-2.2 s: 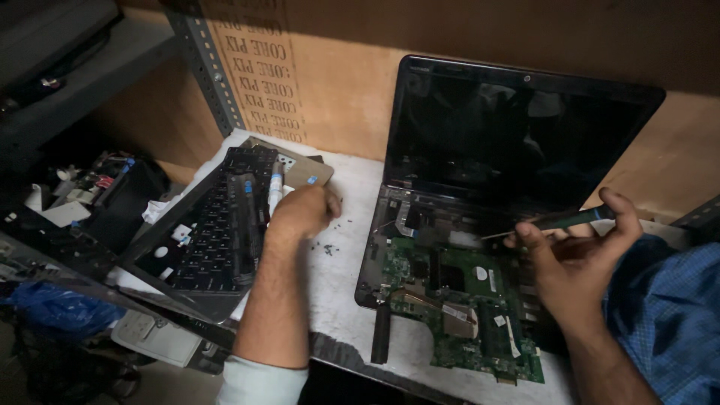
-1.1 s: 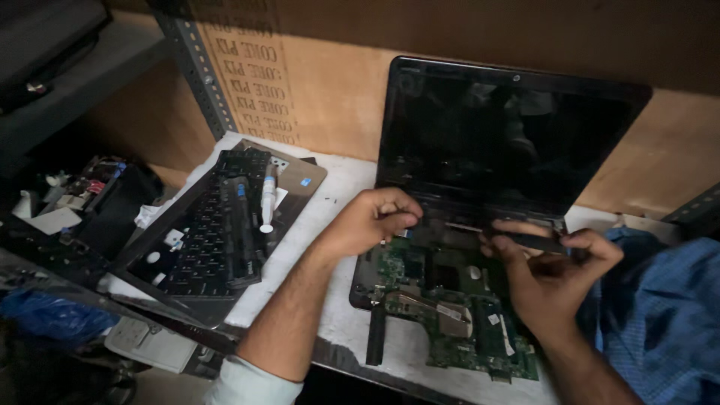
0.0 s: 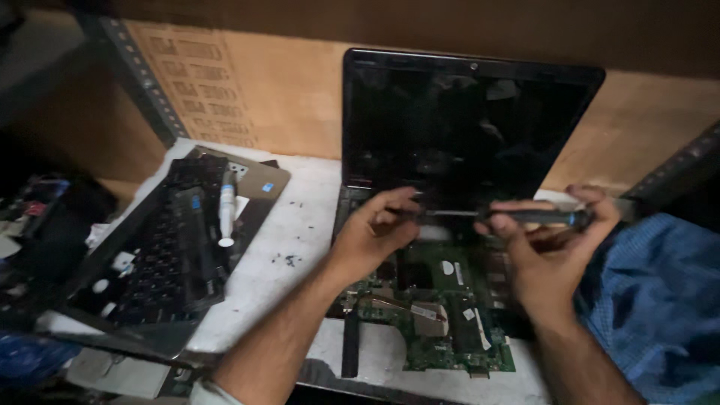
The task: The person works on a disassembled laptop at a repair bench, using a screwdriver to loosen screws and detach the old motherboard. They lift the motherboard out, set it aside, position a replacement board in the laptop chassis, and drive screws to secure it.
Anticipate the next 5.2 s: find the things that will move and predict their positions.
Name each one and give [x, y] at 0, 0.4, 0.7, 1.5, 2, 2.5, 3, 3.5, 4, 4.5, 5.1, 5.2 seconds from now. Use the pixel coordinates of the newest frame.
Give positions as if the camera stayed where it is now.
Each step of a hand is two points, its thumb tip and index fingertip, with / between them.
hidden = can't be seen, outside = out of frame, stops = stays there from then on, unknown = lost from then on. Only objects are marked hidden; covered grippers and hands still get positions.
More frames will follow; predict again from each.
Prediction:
screwdriver with dark handle and blue band: [512, 216] [555, 210] [528, 221] [502, 263] [501, 261] [496, 260] [494, 259] [493, 255] [482, 251] [484, 248] [478, 232] [467, 224]
left hand: [410, 229]/[412, 195] [427, 278]/[415, 242] [429, 286]/[421, 240] [433, 290]/[420, 240] [435, 292]/[420, 241] [435, 289]/[426, 235] [434, 291]/[428, 236] [433, 289]/[430, 233] [430, 287]/[432, 230] [432, 287]/[432, 233] [435, 283]/[434, 233] [436, 287]/[430, 242]
right hand: [504, 216]/[568, 190] [530, 215]/[606, 181] [503, 237]/[559, 193] [494, 261]/[516, 239] [483, 269]/[512, 242] [482, 262]/[495, 264] [473, 272]/[498, 251] [473, 263]/[510, 238] [469, 267]/[493, 245] [477, 265]/[501, 229] [468, 249]/[496, 205] [461, 247]/[484, 201]

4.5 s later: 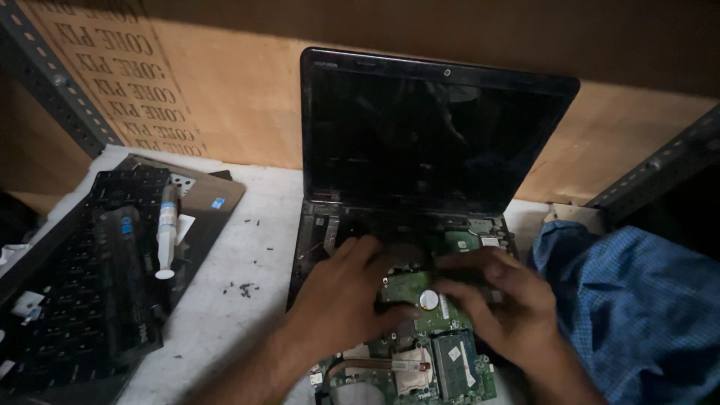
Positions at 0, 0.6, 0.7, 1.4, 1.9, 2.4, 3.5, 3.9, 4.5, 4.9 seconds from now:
screwdriver with dark handle and blue band: [464, 275] [457, 256] [444, 246] [432, 248] [439, 246] [441, 245] [429, 247] [491, 225] hidden hidden
left hand: [408, 318]/[406, 257] [411, 313]/[409, 255] [412, 316]/[404, 264] [407, 309]/[411, 264] [405, 309]/[404, 274] [405, 308]/[405, 273] [408, 307]/[418, 271] [410, 305]/[397, 278] [413, 295]/[397, 271] [419, 292]/[399, 271]
right hand: [456, 292]/[483, 256] [445, 273]/[475, 227] [437, 270]/[462, 222] [427, 269]/[429, 214] [420, 264]/[441, 207] [427, 266]/[439, 210] [422, 265]/[432, 214] [468, 242]/[510, 185] [556, 220]/[561, 196] [490, 233]/[480, 210]

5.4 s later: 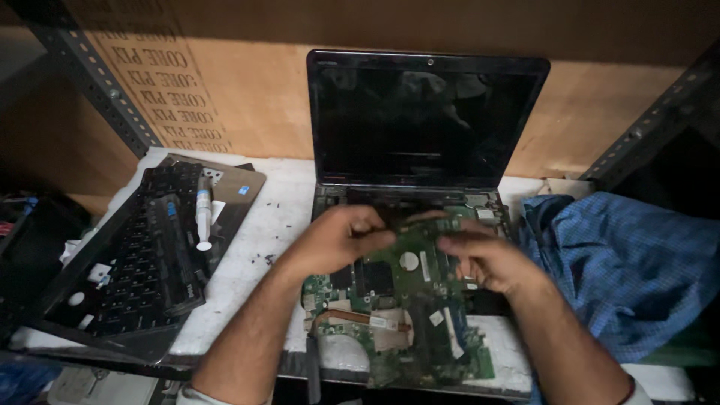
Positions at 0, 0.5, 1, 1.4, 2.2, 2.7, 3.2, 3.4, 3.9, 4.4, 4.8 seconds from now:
green laptop motherboard: [394, 298] [438, 248] [472, 179] [458, 191] [442, 242] [419, 252] [427, 252] [427, 252] [425, 254] [424, 257] [428, 239]
RAM stick with white labels: [442, 330] [501, 277] [496, 245] [485, 244] hidden hidden hidden hidden hidden hidden hidden
left hand: [391, 239]/[385, 238] [330, 177]/[348, 164] [309, 187]/[380, 182] [334, 207]/[342, 158] [342, 207]/[336, 212] [312, 210]/[308, 218] [333, 213]/[286, 220] [335, 207]/[290, 220] [334, 214]/[293, 220] [325, 204]/[293, 214] [330, 194]/[260, 157]
right hand: [441, 242]/[423, 232] [494, 204]/[475, 188] [556, 185]/[543, 159] [528, 200]/[535, 186] [553, 267]/[530, 262] [506, 303]/[511, 310] [540, 319]/[522, 323] [525, 313]/[521, 323] [531, 304]/[515, 319] [513, 313]/[511, 316] [525, 278]/[504, 286]

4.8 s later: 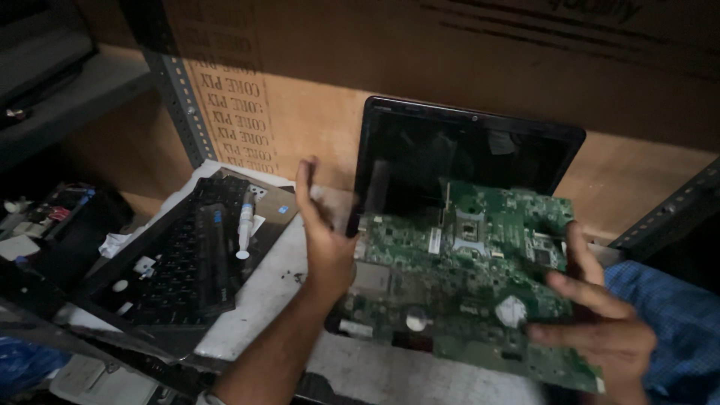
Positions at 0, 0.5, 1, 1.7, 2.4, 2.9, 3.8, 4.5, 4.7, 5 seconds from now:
green laptop motherboard: [461, 279] [447, 248] [456, 274] [452, 311] [456, 323] [458, 329] [449, 333] [439, 337] stops
left hand: [367, 226]/[310, 182] [338, 199]/[397, 209] [390, 244]/[409, 226] [402, 269]/[422, 260] [407, 243]/[431, 264] [397, 317]/[427, 256] [401, 263]/[416, 245] [410, 259]/[410, 253] stops
right hand: [559, 330]/[536, 336] [493, 300]/[492, 279] [569, 225]/[563, 207] [518, 271]/[500, 262] [494, 283]/[479, 271] [494, 285]/[483, 281] [494, 287]/[482, 277] [501, 261]/[483, 261] [499, 264]/[487, 265] [495, 270]/[485, 270]

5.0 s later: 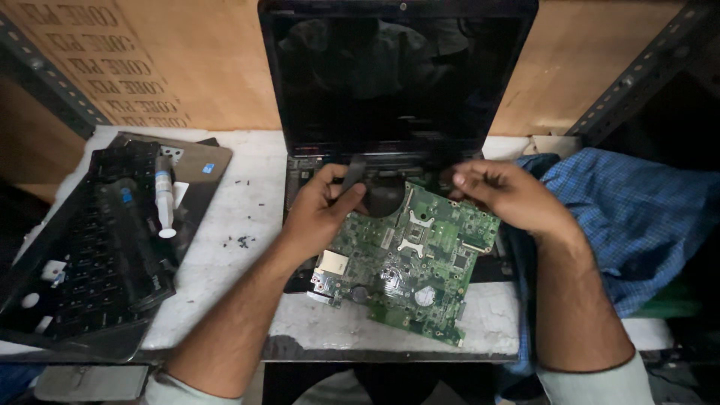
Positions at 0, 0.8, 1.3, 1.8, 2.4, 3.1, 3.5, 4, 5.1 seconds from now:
green laptop motherboard: [405, 261] [412, 261] [440, 173] [397, 184] [380, 236] [387, 236] [385, 244] [385, 247] [388, 257]
left hand: [362, 189]/[362, 182] [353, 179]/[361, 169] [290, 139]/[316, 188] [282, 134]/[360, 166] [302, 185]/[342, 165] [324, 195]/[346, 173] [331, 187]/[329, 188] [337, 184]/[324, 183] [406, 308]/[420, 310]
right hand: [456, 182]/[446, 184] [464, 220]/[452, 208] [518, 162]/[516, 144] [468, 208]/[473, 192] [474, 200]/[470, 180] [448, 195]/[438, 183] [433, 195]/[427, 183] [430, 198]/[424, 190] [422, 250]/[425, 242]

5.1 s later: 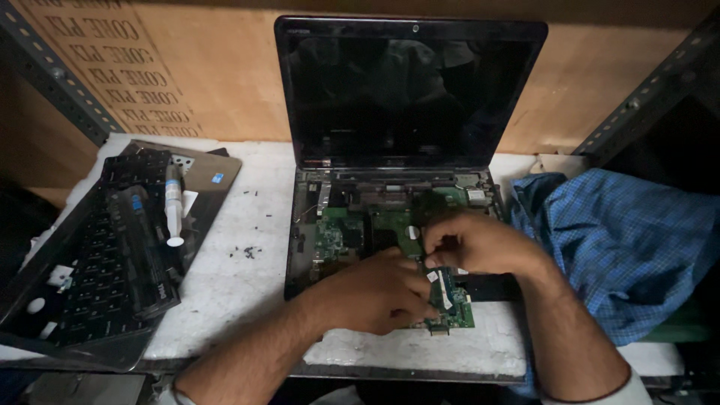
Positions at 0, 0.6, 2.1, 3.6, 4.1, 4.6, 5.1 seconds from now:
RAM stick with white labels: [439, 288] [439, 288] [439, 288] [439, 288] [439, 288] [439, 288] [430, 254]
left hand: [413, 324]/[427, 326] [421, 322]/[439, 249] [421, 276]/[424, 215] [431, 349]/[446, 334] [410, 273]/[412, 255] [403, 267]/[406, 228] [420, 298]/[424, 214]
right hand: [429, 265]/[433, 257] [443, 252]/[439, 247] [452, 268]/[449, 263] [452, 255]/[448, 255] [452, 267]/[451, 269] [449, 261]/[456, 268] [446, 228]/[438, 229]

